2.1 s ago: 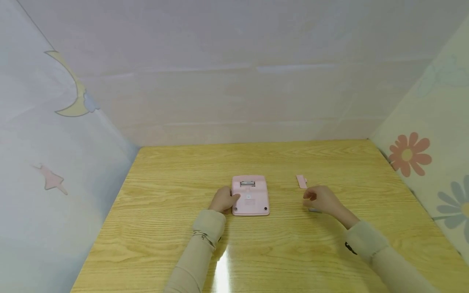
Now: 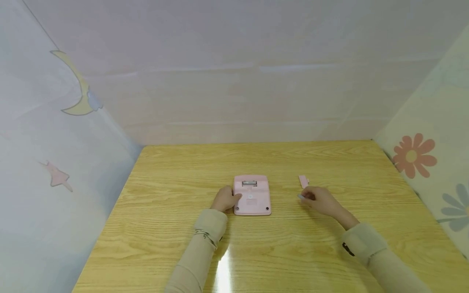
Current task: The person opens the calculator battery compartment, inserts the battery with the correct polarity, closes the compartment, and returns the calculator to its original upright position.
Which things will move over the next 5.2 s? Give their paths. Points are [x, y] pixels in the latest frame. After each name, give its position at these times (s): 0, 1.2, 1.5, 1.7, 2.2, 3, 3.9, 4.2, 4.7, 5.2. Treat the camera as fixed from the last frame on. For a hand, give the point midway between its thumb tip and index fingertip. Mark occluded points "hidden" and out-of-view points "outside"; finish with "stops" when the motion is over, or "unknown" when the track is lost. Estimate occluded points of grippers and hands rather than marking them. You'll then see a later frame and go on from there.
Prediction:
small cylindrical battery: [303, 198] [284, 185] [278, 183] [273, 182] [260, 177] [249, 179] hidden hidden hidden hidden
right hand: [307, 199] [281, 187] [276, 183] [271, 181] [262, 180] [251, 182] [248, 185] stops

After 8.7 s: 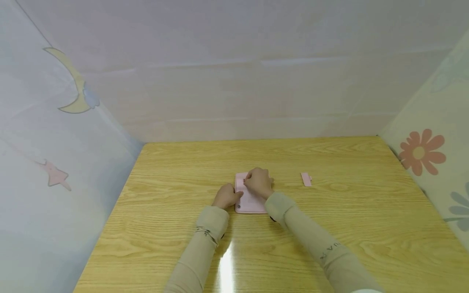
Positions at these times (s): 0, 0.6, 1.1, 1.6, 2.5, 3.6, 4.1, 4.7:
pink battery cover: [306, 179] [306, 179] [306, 179] [306, 179] [307, 179] [305, 178] [299, 177] [282, 173]
right hand: [251, 183] [254, 183] [261, 183] [271, 184] [319, 179] [318, 181] [308, 173] [288, 171]

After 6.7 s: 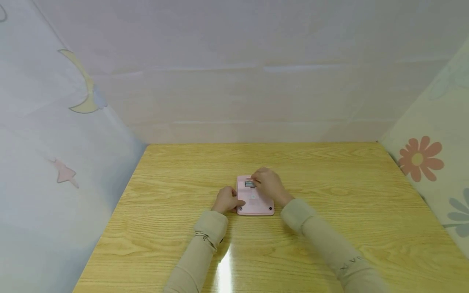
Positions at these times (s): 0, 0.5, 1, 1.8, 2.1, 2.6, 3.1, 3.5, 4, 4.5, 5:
right hand: [257, 181] [256, 182] [254, 185] [254, 189] [254, 189] [255, 189] [257, 191] [257, 192] [259, 191] [266, 192] [273, 194]

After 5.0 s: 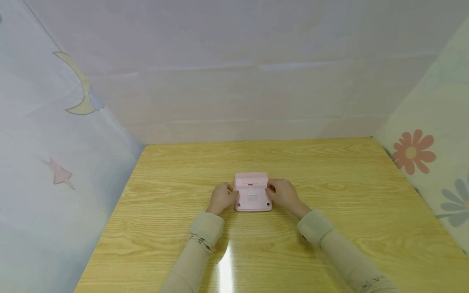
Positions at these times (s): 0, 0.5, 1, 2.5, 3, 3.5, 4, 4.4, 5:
left hand: [240, 193] [241, 192] [241, 187] [246, 189] [248, 185] [249, 186] [252, 183] [254, 181] [254, 178]
right hand: [272, 191] [276, 191] [274, 192] [275, 185] [272, 183] [269, 181] [268, 180] [267, 178] [265, 177]

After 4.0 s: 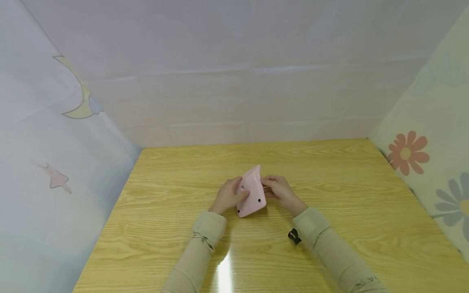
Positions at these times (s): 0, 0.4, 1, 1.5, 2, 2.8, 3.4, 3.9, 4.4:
left hand: [249, 185] [251, 183] [251, 180] [250, 177] [249, 176] [247, 177] [245, 175] stops
right hand: [265, 182] [264, 180] [262, 178] [258, 180] [254, 182] [253, 183] [256, 184] stops

